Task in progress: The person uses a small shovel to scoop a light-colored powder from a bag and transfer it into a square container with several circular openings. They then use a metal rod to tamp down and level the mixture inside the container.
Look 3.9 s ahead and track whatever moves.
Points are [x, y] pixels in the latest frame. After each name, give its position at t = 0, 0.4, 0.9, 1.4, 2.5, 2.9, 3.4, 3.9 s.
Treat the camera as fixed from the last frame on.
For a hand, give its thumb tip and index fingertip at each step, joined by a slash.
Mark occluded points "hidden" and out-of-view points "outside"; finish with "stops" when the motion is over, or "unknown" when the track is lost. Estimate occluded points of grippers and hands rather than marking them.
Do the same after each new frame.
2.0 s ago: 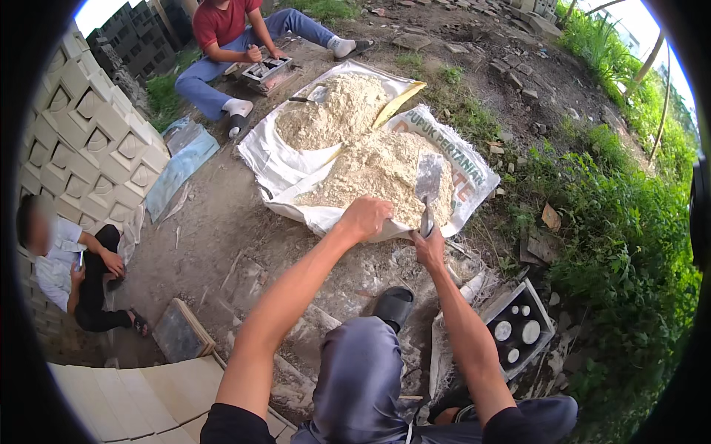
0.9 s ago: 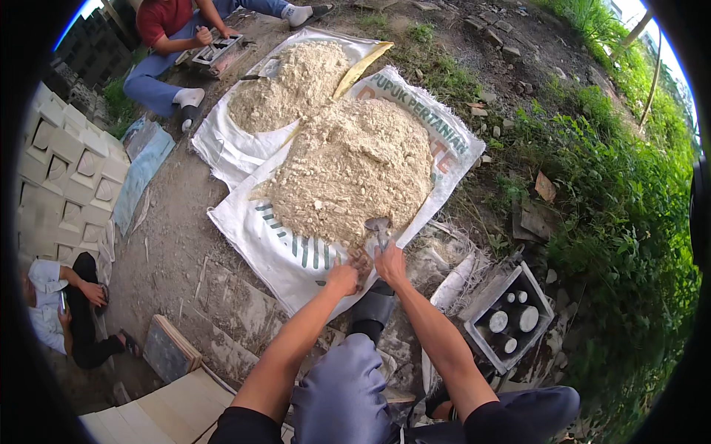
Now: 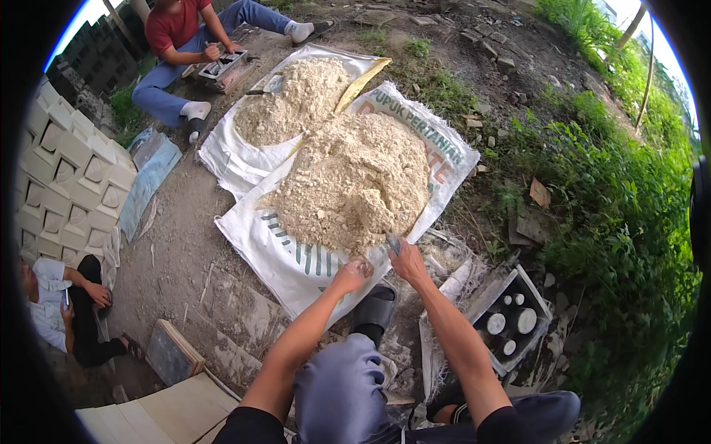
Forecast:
small metal shovel: [390, 238] [386, 237] [385, 228] [471, 252] [516, 340] [517, 341] [516, 346] [507, 342]
left hand: [366, 276]/[364, 265] [347, 236]/[352, 238] [323, 204]/[334, 207] [403, 142]/[394, 150] [502, 304]/[495, 297] [507, 311]/[500, 306] [485, 296]/[482, 295] [472, 306]/[478, 302]
right hand: [389, 251]/[398, 243] [387, 251]/[395, 246] [382, 239]/[392, 236] [465, 284]/[474, 277] [512, 366]/[518, 359] [516, 365]/[521, 358] [518, 371]/[521, 363] [514, 366]/[522, 351]

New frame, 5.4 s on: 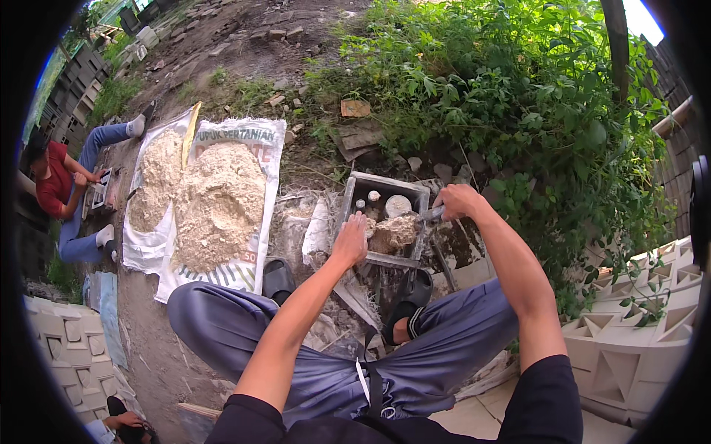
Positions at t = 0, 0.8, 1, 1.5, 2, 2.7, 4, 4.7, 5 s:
small metal shovel: [413, 221] [416, 221] [410, 224] [401, 229] [388, 226] [383, 237] [381, 241] [393, 237] [383, 239]
left hand: [361, 240]/[363, 218] [366, 252]/[375, 238] [362, 249]/[370, 233] [344, 237]/[342, 220] [341, 236]/[336, 220] [343, 237]/[336, 222] [343, 238]/[337, 224] [342, 239]/[336, 224] [340, 226]/[338, 225]
right hand: [451, 219]/[441, 212] [453, 215]/[445, 211] [449, 212]/[441, 208] [419, 218]/[417, 215] [399, 243]/[398, 239] [398, 237]/[404, 238] [384, 233]/[386, 240] [395, 242]/[400, 245] [390, 235]/[390, 235]

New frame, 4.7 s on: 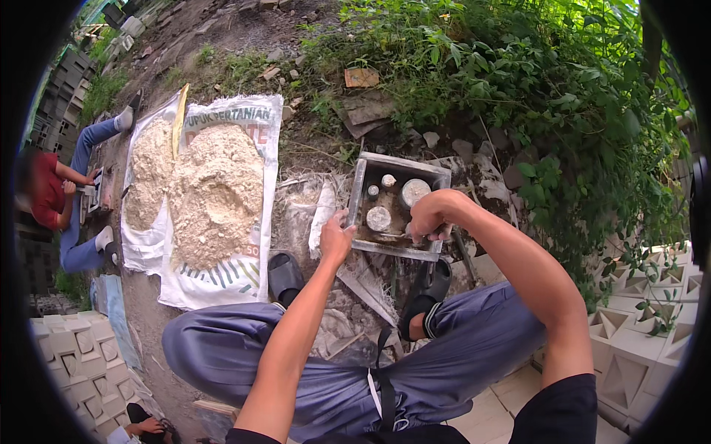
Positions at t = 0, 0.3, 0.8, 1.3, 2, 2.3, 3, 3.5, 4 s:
small metal shovel: [413, 233] [401, 234] [414, 230] [389, 236] [379, 235] [391, 236] [388, 234] [394, 238] [384, 218]
left hand: [353, 228]/[346, 212] [350, 214]/[348, 212] [352, 210]/[348, 211] [348, 210]/[346, 207] [353, 211]/[350, 213] [353, 212]/[350, 214] [354, 212]/[350, 214] [354, 211]/[352, 214] [336, 217]/[336, 208]
right hand: [416, 239]/[421, 241] [410, 231]/[409, 228] [432, 231]/[427, 226] [411, 233]/[410, 229] [399, 232]/[397, 223] [409, 233]/[405, 225] [413, 237]/[409, 230] [420, 240]/[414, 233] [405, 205]/[432, 197]

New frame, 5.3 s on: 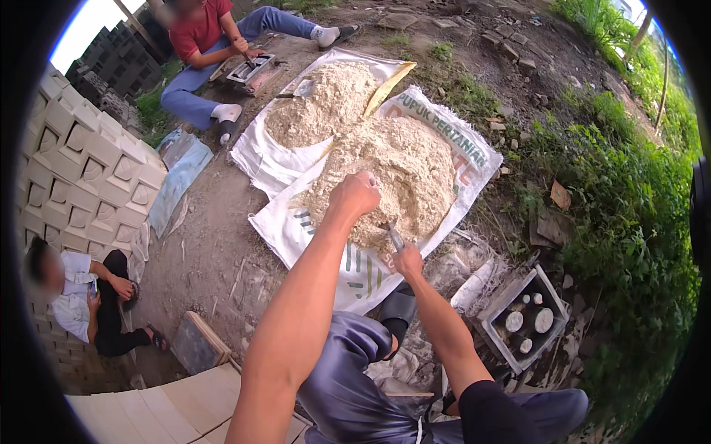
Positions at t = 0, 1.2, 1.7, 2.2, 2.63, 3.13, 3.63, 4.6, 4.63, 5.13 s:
small metal shovel: [392, 230] [435, 226] [532, 296] [544, 334] [541, 333] [544, 340] [548, 341] [547, 348] [547, 348] [559, 345]
left hand: [371, 192]/[367, 185] [386, 186]/[379, 177] [430, 192]/[422, 182] [528, 294]/[527, 281] [524, 321]/[530, 307] [515, 327]/[521, 312] [521, 334]/[531, 319] [506, 345]/[518, 335] [506, 345]/[517, 335] [502, 346]/[502, 339]
right hand: [395, 255]/[402, 249] [448, 256]/[456, 253] [546, 332]/[549, 324] [555, 361]/[560, 352] [554, 357]/[560, 344] [560, 361]/[564, 354] [561, 363]/[566, 358] [570, 362]/[573, 353] [571, 362]/[573, 353] [583, 358]/[584, 356]

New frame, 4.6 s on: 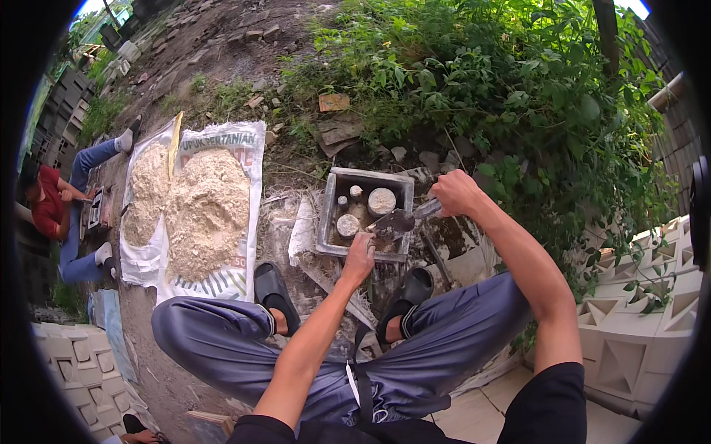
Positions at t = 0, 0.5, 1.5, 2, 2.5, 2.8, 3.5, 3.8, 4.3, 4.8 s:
small metal shovel: [405, 220] [407, 208] [405, 191] [403, 187] [403, 187] [399, 184] [400, 187] [399, 188] stops
left hand: [372, 248]/[372, 233] [369, 252]/[366, 246] [379, 249]/[376, 240] [393, 253]/[380, 228] [375, 246]/[366, 225] [381, 252]/[367, 233] [388, 254]/[366, 260] [364, 247]/[344, 257] [363, 248]/[340, 260] [377, 240]/[371, 240]
right hand: [448, 209]/[442, 201] [453, 196]/[451, 193] [451, 189]/[449, 183] [448, 188]/[448, 180] [449, 188]/[448, 180] [446, 186]/[444, 178] stops

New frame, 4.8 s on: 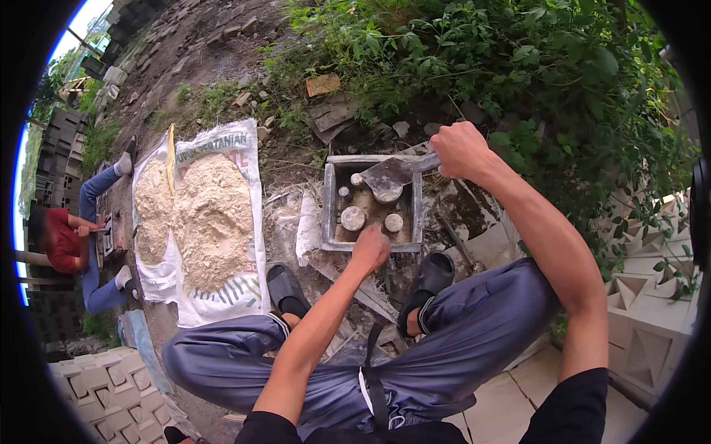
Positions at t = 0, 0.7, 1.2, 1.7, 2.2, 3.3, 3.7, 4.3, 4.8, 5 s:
small metal shovel: [399, 171] [399, 169] [401, 168] [416, 160] [417, 140] [414, 148] [415, 149] [412, 153] stops
left hand: [388, 230]/[383, 229] [416, 242]/[402, 249] [421, 239]/[398, 250] [411, 236]/[399, 232] [393, 209]/[396, 186] [383, 222]/[378, 194] [407, 246]/[405, 222] [377, 233]/[377, 214] [372, 218]/[371, 219] [373, 223]/[371, 224]
right hand: [454, 164]/[451, 156] [452, 164]/[448, 156] [453, 163]/[450, 155] [463, 156]/[460, 153] [466, 147]/[467, 142] [462, 150]/[460, 144] [462, 152]/[462, 147] [459, 154]/[457, 150] [456, 154]/[454, 148] [453, 150]/[451, 148]

